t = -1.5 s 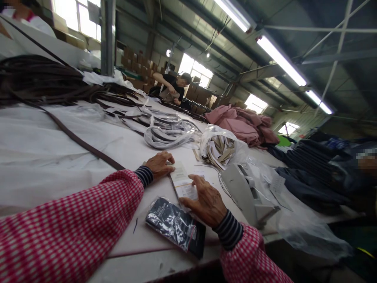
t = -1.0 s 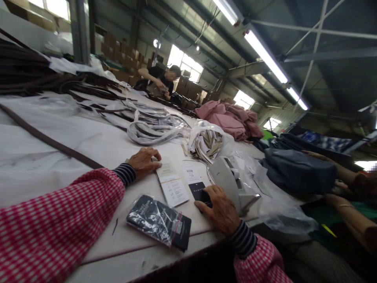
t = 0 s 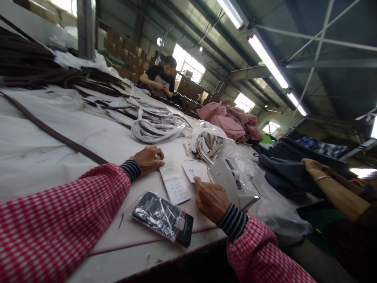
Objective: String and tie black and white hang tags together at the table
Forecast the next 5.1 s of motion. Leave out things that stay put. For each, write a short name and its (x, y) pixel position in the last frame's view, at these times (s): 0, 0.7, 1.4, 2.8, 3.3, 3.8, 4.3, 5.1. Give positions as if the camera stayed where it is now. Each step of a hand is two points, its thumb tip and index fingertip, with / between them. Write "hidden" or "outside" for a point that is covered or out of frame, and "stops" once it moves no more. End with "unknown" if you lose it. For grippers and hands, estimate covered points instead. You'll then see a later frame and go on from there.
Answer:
thin set of black and white hang tags: (194, 176) (212, 182) (191, 153) (201, 209) (196, 199) (193, 203) (189, 203) (177, 188)
left hand: (164, 162)/(162, 160) (164, 162)/(162, 159) (183, 162)/(186, 162) (173, 176)/(172, 176) (176, 176)/(173, 169) (169, 187)/(170, 176) (167, 185)/(168, 179) (167, 172)/(170, 170)
right hand: (202, 196)/(196, 183) (222, 184)/(219, 177) (213, 168)/(217, 151) (208, 201)/(205, 199) (203, 194)/(199, 188) (199, 197)/(196, 191) (195, 194)/(193, 189) (181, 181)/(182, 177)

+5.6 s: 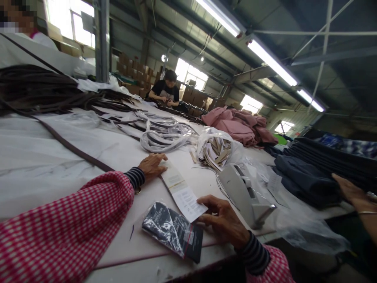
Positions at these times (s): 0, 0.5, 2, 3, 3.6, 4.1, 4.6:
thick stack of black and white hang tags: hidden hidden (183, 200) (178, 181) (188, 179) (186, 178) (190, 177)
thin set of black and white hang tags: (182, 192) (184, 193) (178, 182) hidden hidden hidden hidden
left hand: (166, 168)/(166, 161) (169, 172)/(172, 168) (171, 174)/(175, 170) (176, 167)/(177, 166) (173, 167)/(174, 155) (170, 170)/(178, 156) (173, 166)/(176, 158)
right hand: (197, 219)/(197, 205) (199, 209)/(198, 205) (187, 198)/(183, 197) (188, 195)/(182, 181) (199, 180)/(190, 176) (193, 184)/(195, 176) (196, 183)/(196, 178)

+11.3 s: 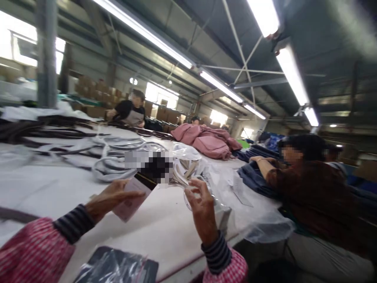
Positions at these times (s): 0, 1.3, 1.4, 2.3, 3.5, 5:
thick stack of black and white hang tags: (139, 189) (160, 193) (161, 194) (153, 202) (154, 201) (154, 197)
left hand: (143, 194)/(137, 196) (155, 205)/(162, 191) (157, 204)/(163, 191) (155, 194)/(157, 200) (153, 203)/(156, 199) (152, 205)/(158, 201)
right hand: (184, 189)/(187, 183) (167, 186)/(165, 186) (167, 187)/(166, 187) (166, 188)/(166, 189) (166, 188)/(166, 189) (170, 187)/(177, 175)

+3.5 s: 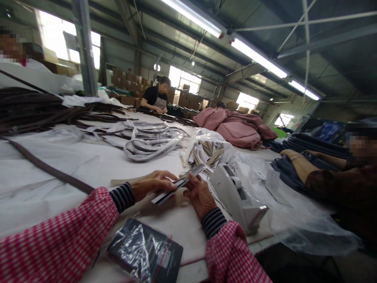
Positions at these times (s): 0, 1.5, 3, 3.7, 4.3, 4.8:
thick stack of black and white hang tags: (178, 185) (177, 180) (178, 188) (183, 189) (183, 202) (183, 204)
left hand: (176, 186)/(179, 182) (176, 188)/(181, 185) (157, 197)/(179, 191) (153, 202)/(180, 190) (154, 215)/(184, 195) (155, 218)/(186, 192)
right hand: (190, 173)/(190, 174) (194, 172)/(202, 161) (195, 195)/(212, 174) (201, 237)/(192, 228) (201, 252)/(196, 247) (190, 265)/(187, 247)

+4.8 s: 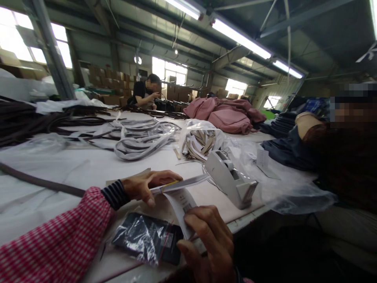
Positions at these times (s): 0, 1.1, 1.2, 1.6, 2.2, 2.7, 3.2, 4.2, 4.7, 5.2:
thick stack of black and white hang tags: (177, 191) (189, 176) (188, 173) (179, 160) (157, 169) (154, 174) (153, 174) (156, 177) (160, 181) (159, 182)
left hand: (153, 207)/(181, 181) (180, 196)/(184, 161) (178, 188)/(180, 158) (170, 168)/(172, 153) (152, 146)/(164, 156) (152, 147)/(166, 162) (151, 149)/(165, 164) (157, 150)/(167, 163) unknown
right hand: (187, 239)/(184, 225) (203, 171)/(205, 167) (201, 170)/(202, 169) (195, 165)/(201, 165) (180, 181)/(187, 172) (161, 195)/(158, 188) (160, 196)/(153, 188) (166, 185)/(160, 183) (164, 196)/(167, 194) (158, 206)/(165, 206)

